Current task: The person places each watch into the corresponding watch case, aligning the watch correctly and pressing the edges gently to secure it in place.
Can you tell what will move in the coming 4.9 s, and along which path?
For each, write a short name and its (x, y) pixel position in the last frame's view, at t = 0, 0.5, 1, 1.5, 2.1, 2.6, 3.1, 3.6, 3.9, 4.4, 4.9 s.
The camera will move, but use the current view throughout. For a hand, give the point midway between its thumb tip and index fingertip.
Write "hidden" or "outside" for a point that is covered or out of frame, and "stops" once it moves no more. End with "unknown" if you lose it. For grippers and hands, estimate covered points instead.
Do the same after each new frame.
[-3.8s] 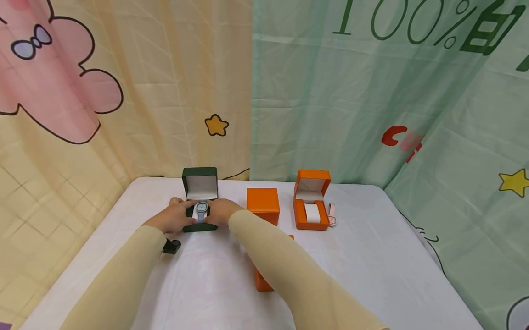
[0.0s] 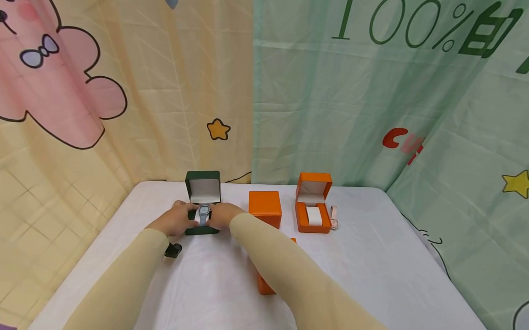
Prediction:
left hand: (195, 217) (191, 211) (183, 171) (186, 171) (186, 173) (185, 175) (185, 176) (185, 177) stops
right hand: (204, 217) (210, 215) (215, 173) (214, 172) (214, 174) (214, 175) (213, 177) stops

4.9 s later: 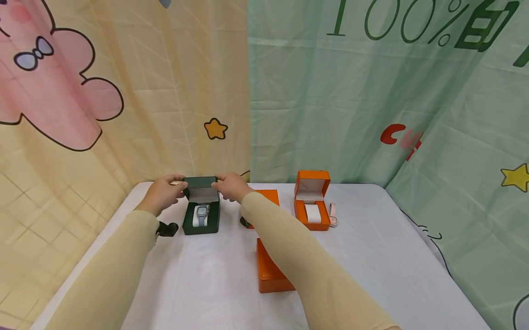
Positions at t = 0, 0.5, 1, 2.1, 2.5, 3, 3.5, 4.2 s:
left hand: (182, 181) (182, 182) (183, 184) (182, 191) (182, 193) (182, 195) (181, 198) (181, 200)
right hand: (211, 180) (211, 182) (210, 183) (209, 189) (208, 192) (207, 194) (207, 196) (207, 199)

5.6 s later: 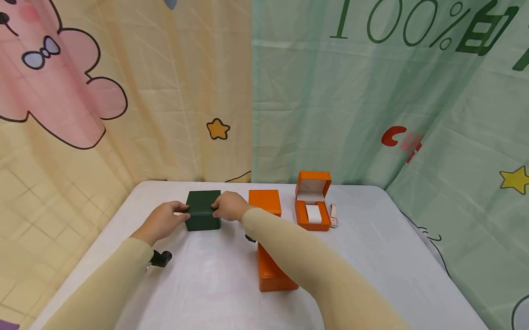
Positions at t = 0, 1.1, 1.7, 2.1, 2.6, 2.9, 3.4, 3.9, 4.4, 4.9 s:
left hand: (185, 213) (186, 214) (197, 202) (238, 197) (283, 202) (296, 205) (308, 207) (306, 205) (311, 218) (309, 217)
right hand: (210, 212) (209, 212) (235, 190) (305, 186) (336, 219) (335, 222) stops

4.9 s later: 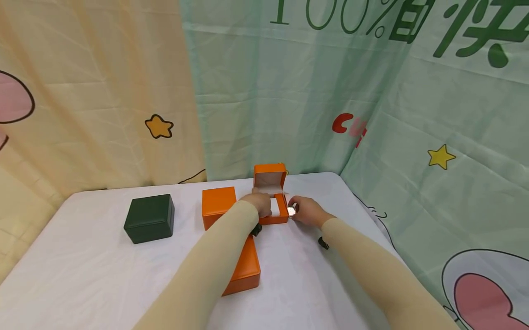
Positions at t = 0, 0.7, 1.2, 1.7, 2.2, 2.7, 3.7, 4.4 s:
white watch cushion: (273, 207) (273, 207) (273, 206) (273, 206) (273, 206) (273, 204) (258, 189) (236, 191)
pink watch: (292, 210) (292, 209) (292, 208) (294, 207) (293, 205) (294, 206) (283, 194) (252, 190)
left hand: (266, 212) (264, 216) (266, 211) (267, 206) (268, 204) (272, 203) (258, 184) (232, 184)
right hand: (289, 215) (289, 213) (290, 212) (292, 210) (291, 209) (291, 209) (281, 194) (252, 190)

